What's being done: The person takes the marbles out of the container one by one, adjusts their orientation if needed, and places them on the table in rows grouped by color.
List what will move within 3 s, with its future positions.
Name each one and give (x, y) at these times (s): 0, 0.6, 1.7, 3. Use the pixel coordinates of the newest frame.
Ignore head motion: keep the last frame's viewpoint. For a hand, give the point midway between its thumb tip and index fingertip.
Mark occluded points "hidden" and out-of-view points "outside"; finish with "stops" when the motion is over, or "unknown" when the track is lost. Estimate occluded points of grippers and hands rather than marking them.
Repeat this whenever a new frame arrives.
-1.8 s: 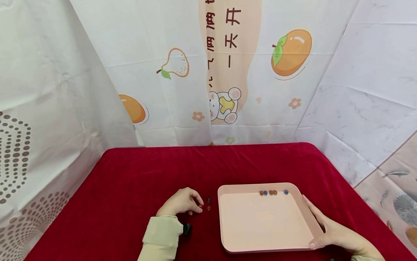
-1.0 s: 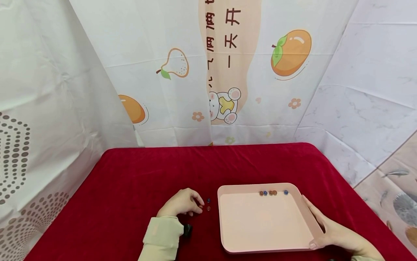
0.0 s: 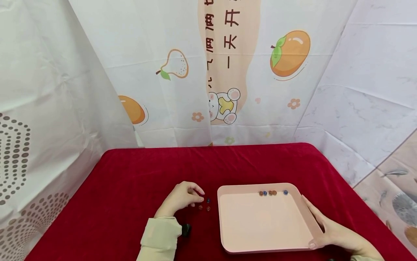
left hand: (202, 200) (214, 187) (245, 169) (264, 187)

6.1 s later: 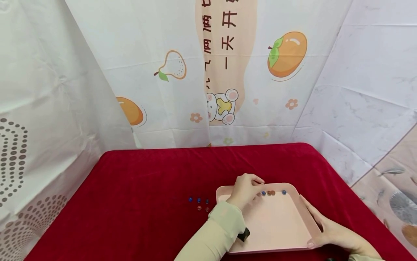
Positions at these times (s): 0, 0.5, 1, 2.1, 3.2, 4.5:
amber glass marble: (261, 184) (260, 176) (256, 173) (227, 170) (209, 184) (189, 196)
left hand: (266, 188) (264, 179) (259, 175) (230, 171) (209, 186) (189, 200)

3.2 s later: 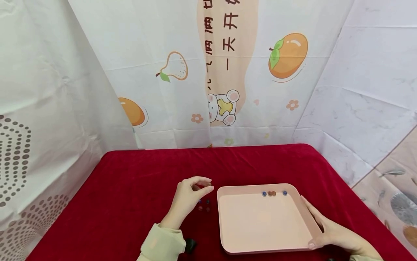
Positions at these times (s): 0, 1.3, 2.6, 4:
amber glass marble: (210, 184) (190, 196) (191, 206) hidden
left hand: (210, 186) (190, 200) (191, 211) (199, 199)

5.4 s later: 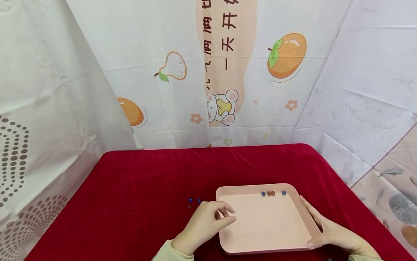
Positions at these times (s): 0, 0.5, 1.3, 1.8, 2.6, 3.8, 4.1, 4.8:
left hand: (234, 219) (243, 216) (263, 189) (266, 182) (270, 187) (268, 198) (267, 199) (266, 202)

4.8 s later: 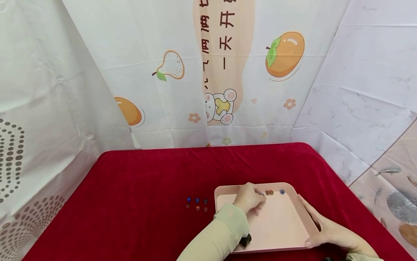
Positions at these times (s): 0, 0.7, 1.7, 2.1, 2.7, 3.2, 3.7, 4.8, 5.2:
blue glass marble: (264, 189) (267, 185) (271, 180) (265, 180) (253, 184) (243, 184) (233, 186) (216, 180) (201, 174)
left hand: (264, 201) (269, 190) (277, 184) (270, 184) (259, 187) (247, 187) (236, 189) (218, 183) (203, 177)

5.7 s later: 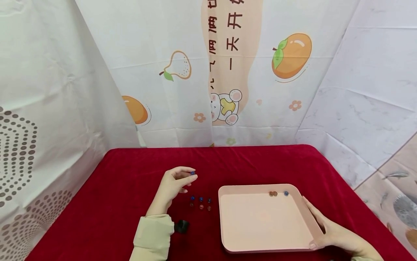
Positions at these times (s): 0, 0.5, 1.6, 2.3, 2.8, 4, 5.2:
blue glass marble: (193, 173) (185, 180) (186, 194) stops
left hand: (193, 175) (184, 181) (186, 198) (186, 200) (186, 200) (194, 182) (228, 189)

